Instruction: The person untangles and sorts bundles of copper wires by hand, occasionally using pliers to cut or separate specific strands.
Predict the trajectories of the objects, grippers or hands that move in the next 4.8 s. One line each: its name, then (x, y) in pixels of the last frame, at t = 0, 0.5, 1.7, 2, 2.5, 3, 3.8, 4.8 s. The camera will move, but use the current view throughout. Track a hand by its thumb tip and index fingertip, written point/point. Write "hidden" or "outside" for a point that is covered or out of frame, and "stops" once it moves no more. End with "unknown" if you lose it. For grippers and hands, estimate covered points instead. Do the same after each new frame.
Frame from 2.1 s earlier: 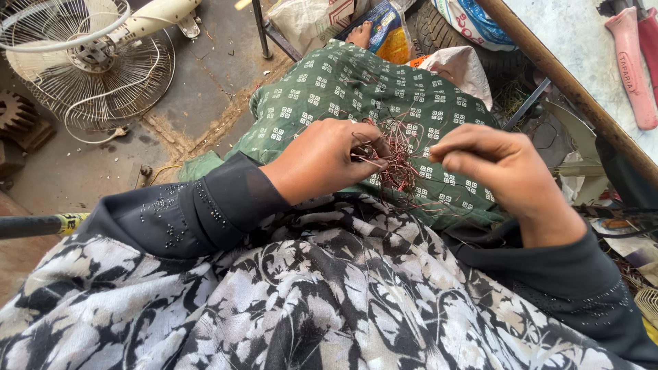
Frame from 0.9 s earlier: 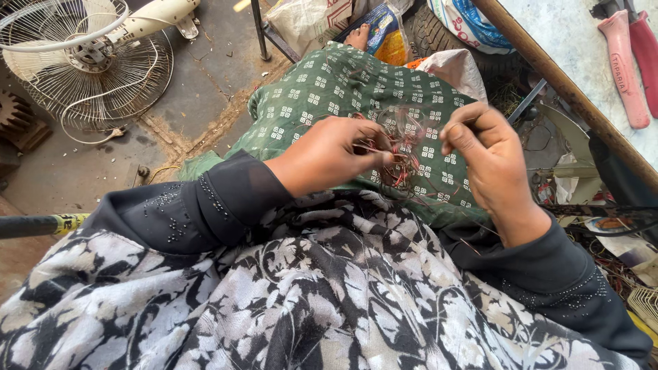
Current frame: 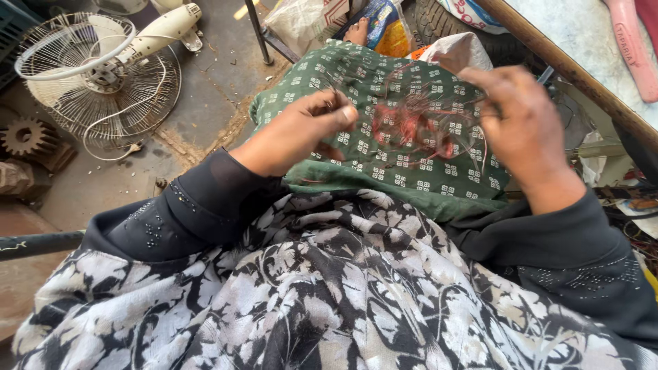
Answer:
tangled copper wire bundle: (409, 125) (402, 130) (398, 118) (396, 116) (392, 108) (388, 118) (386, 102) (393, 134)
left hand: (351, 111)/(355, 119) (345, 105)/(346, 113) (348, 118)/(360, 108) (372, 157)/(372, 164) (382, 188)/(365, 185) (393, 142)/(385, 91) (346, 72)/(369, 77) (365, 143)/(377, 123)
right hand: (487, 103)/(469, 74) (493, 133)/(493, 65) (395, 163)/(394, 131) (404, 147)/(407, 134) (391, 176)/(368, 142) (396, 143)/(397, 130) (374, 165)/(386, 122) (412, 143)/(413, 120)

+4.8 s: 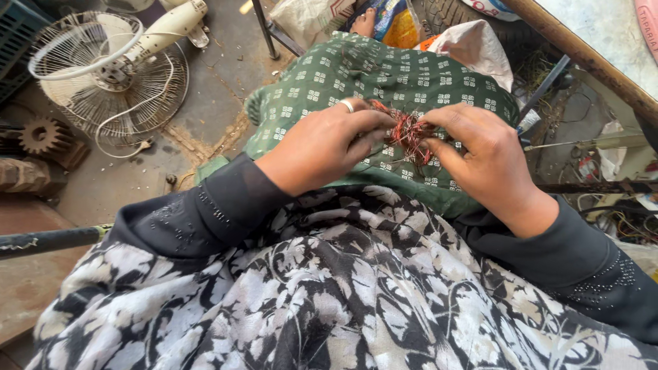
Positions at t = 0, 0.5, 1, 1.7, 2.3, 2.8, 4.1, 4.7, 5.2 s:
tangled copper wire bundle: (407, 134) (404, 134) (395, 129) (402, 131) (411, 150) (422, 143) (430, 161) (411, 169) (400, 169)
left hand: (378, 143)/(390, 123) (380, 154)/(379, 146) (391, 173)/(386, 162) (382, 166)/(397, 158) (397, 159)/(405, 146) (384, 168)/(411, 163) (382, 161)/(397, 150) (389, 163)/(381, 151) (381, 135)/(371, 124)
right hand: (427, 143)/(427, 119) (440, 137)/(444, 99) (414, 164)/(412, 153) (444, 157)/(453, 125) (450, 147)/(443, 140) (436, 188)/(409, 156) (459, 128)/(463, 122) (441, 167)/(430, 156) (443, 169)/(437, 166)

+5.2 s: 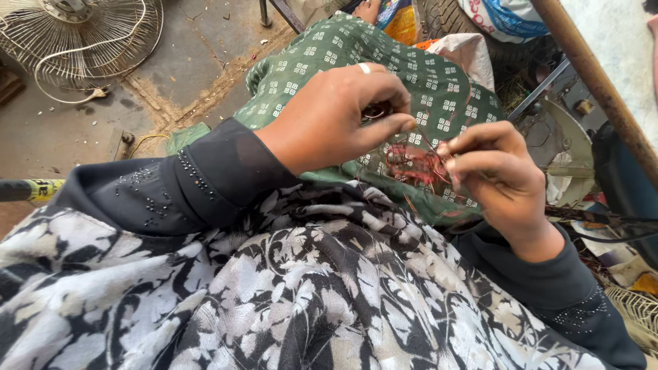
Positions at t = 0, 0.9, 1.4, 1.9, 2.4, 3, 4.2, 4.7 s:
tangled copper wire bundle: (416, 164) (423, 152) (430, 148) (402, 119) (410, 135) (405, 124) (502, 151) (467, 192)
left hand: (411, 126)/(400, 111) (429, 163)/(441, 143) (417, 123)/(422, 123) (388, 71)/(393, 75) (405, 118)/(408, 116) (386, 95)/(393, 93) (342, 70)/(353, 57) (423, 210)/(477, 151)
right hand: (455, 171)/(451, 166) (431, 174)/(433, 164) (491, 155)/(500, 149) (594, 211)/(591, 196) (467, 154)/(459, 127) (502, 139)/(503, 123) (501, 173)/(520, 141) (471, 186)/(465, 172)

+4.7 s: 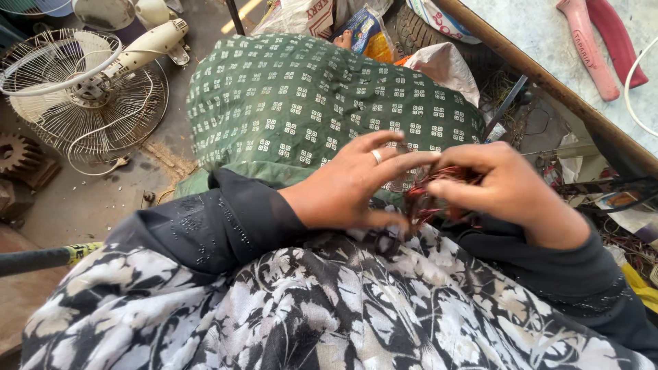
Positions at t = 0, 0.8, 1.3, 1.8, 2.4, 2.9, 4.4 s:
tangled copper wire bundle: (437, 195) (523, 200) (465, 173) (364, 118) (287, 111) (234, 110) (309, 107)
left hand: (396, 217)/(428, 156) (326, 111)/(337, 103) (373, 142)/(365, 64) (349, 131)/(364, 95) (269, 96)/(301, 75) (210, 74)/(242, 92) (294, 111)/(313, 86)
right hand: (438, 189)/(432, 177) (552, 178)/(540, 174) (485, 149)/(469, 147) (485, 134)/(464, 102) (423, 135)/(422, 117) (408, 169)/(393, 125) (357, 177)/(350, 179)

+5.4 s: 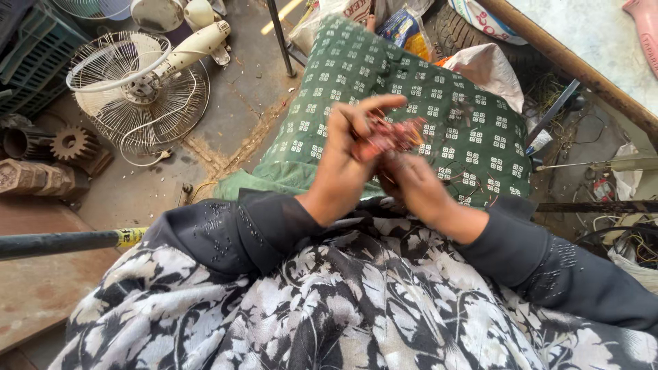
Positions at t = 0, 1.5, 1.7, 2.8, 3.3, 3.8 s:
tangled copper wire bundle: (389, 137) (385, 172) (382, 176) (376, 198) (374, 172) (400, 190)
left hand: (381, 140)/(363, 130) (400, 185)/(407, 154) (403, 195)/(410, 160) (387, 181)/(390, 178) (385, 176)/(390, 154) (402, 188)/(412, 178)
right hand: (392, 152)/(387, 178) (422, 181)/(417, 166) (420, 186)/(405, 171) (588, 112)/(578, 114) (503, 118)/(501, 122) (483, 129)/(476, 132)

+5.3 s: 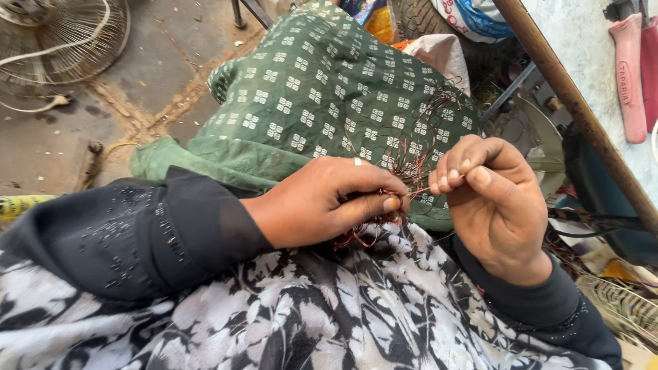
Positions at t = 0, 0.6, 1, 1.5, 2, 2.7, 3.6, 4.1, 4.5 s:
tangled copper wire bundle: (375, 211) (374, 218) (373, 218) (373, 212) (376, 218) (376, 203) (381, 201) (380, 199) (380, 208)
pink-handled pliers: (635, 57) (635, 57) (635, 57) (623, 28) (616, 27) (455, 222) (431, 220) stops
left hand: (391, 206)/(405, 196) (384, 208)/(400, 202) (385, 211)/(397, 203) (383, 215)/(393, 211) (383, 221)/(392, 211) (380, 194)/(394, 180) (376, 201)/(393, 184) (375, 201)/(385, 189) (364, 228)/(368, 218)
right hand: (480, 171)/(470, 178) (488, 158)/(472, 159) (467, 174)/(466, 169) (641, 88)/(640, 53) (636, 56)/outside (444, 237)/(461, 207) (413, 250)/(430, 215) (413, 244)/(428, 212) (416, 240)/(428, 213)

